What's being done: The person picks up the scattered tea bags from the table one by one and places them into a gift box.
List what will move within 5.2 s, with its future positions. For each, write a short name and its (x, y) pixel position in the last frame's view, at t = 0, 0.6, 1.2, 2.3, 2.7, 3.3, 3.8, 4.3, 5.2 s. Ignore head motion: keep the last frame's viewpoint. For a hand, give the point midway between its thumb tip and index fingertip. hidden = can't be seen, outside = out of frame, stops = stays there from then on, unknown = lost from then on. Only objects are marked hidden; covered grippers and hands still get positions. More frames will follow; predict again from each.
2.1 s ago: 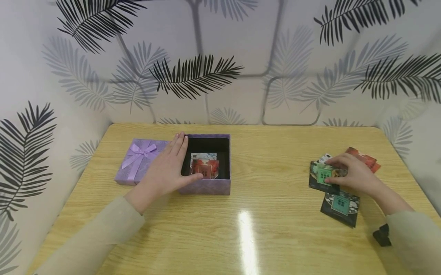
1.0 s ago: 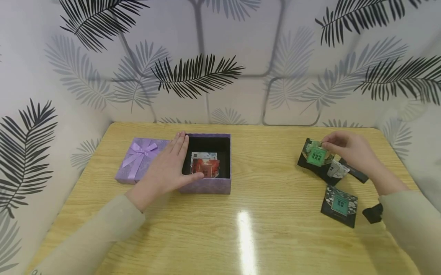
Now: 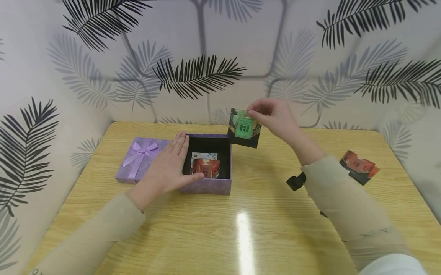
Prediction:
light green tea bag: (244, 128) (213, 143) (207, 160) (208, 169) stops
right hand: (247, 115) (218, 129) (211, 148) (210, 150) (220, 144) (264, 140) (303, 140) (329, 145) (331, 153)

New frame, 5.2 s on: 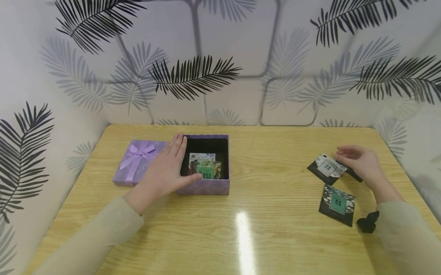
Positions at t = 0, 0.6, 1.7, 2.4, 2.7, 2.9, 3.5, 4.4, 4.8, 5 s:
white and black tea bag: (327, 169) (326, 168) (328, 162) (304, 138) (282, 129) (269, 127) (229, 130) (205, 161) (205, 167) (204, 168)
right hand: (328, 151) (320, 156) (322, 152) (300, 126) (279, 118) (267, 114) (229, 117) (205, 149) (204, 156) (205, 158)

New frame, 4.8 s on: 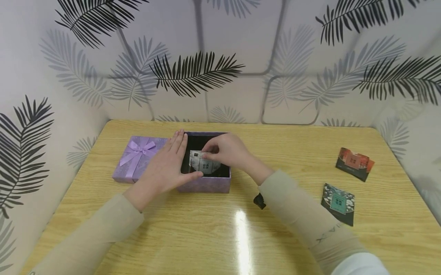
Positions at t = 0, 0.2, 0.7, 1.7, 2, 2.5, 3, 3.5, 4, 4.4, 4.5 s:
teal and black tea bag: (338, 204) (338, 204) (338, 204) (338, 204) (338, 204) (338, 204) (338, 204) (339, 205) (339, 200) (338, 195) (337, 193)
right hand: (205, 154) (205, 156) (211, 150) (281, 152) (304, 158) (328, 173) (332, 182) (330, 190) (327, 193) (327, 182) (327, 179)

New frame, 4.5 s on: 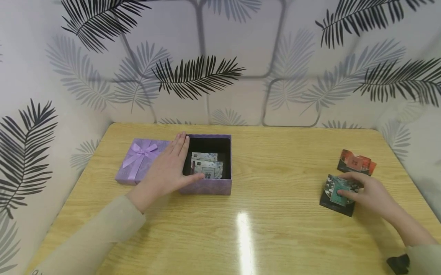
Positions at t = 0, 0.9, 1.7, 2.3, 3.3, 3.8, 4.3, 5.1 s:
teal and black tea bag: (338, 195) (288, 144) (231, 135) (211, 148) (207, 167) (210, 170) stops
right hand: (329, 181) (287, 131) (232, 122) (211, 135) (207, 155) (217, 146) (261, 136) (321, 139)

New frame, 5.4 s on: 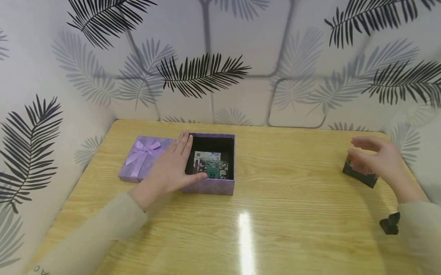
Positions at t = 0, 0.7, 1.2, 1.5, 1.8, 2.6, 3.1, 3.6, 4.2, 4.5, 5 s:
dark red and black tea bag: (358, 172) (358, 172) (358, 169) (358, 168) (358, 167) (363, 163) (346, 150) (304, 136) (251, 131) (233, 133) (214, 143)
right hand: (341, 145) (353, 151) (350, 159) (349, 159) (351, 157) (357, 149) (339, 137) (301, 123) (252, 119) (234, 121) (216, 132)

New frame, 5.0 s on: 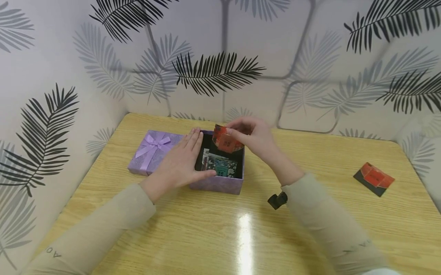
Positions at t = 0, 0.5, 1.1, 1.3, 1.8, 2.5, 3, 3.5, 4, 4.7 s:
dark red and black tea bag: (227, 141) (220, 157) (218, 165) (218, 165) (225, 168) stops
right hand: (228, 130) (218, 145) (220, 154) (220, 155) (223, 151) (276, 138) (322, 140) (349, 152) (363, 158) (377, 159)

